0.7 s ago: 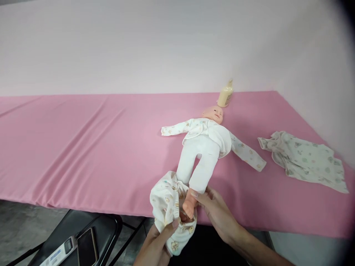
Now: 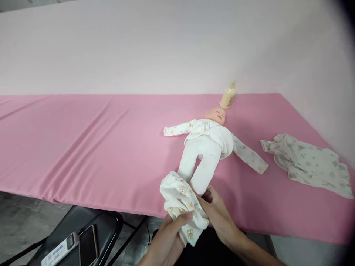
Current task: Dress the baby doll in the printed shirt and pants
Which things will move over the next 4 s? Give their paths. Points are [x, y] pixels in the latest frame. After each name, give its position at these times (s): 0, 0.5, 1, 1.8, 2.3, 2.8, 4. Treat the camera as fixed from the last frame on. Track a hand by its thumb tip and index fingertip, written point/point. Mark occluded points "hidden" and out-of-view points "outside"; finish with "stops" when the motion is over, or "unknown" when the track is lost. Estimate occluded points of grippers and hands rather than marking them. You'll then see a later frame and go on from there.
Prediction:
white printed baby pants: [182, 207] [184, 201] [181, 201] [179, 198] [184, 196] [187, 196] [195, 199]
left hand: [191, 211]/[191, 195] [199, 207]/[197, 190] [182, 195]/[194, 188] unknown
right hand: [194, 192]/[194, 187] [206, 207]/[203, 194] [198, 229]/[188, 202] [195, 215]/[187, 198] [202, 208]/[195, 195] [208, 208]/[199, 192] [212, 213]/[209, 181]

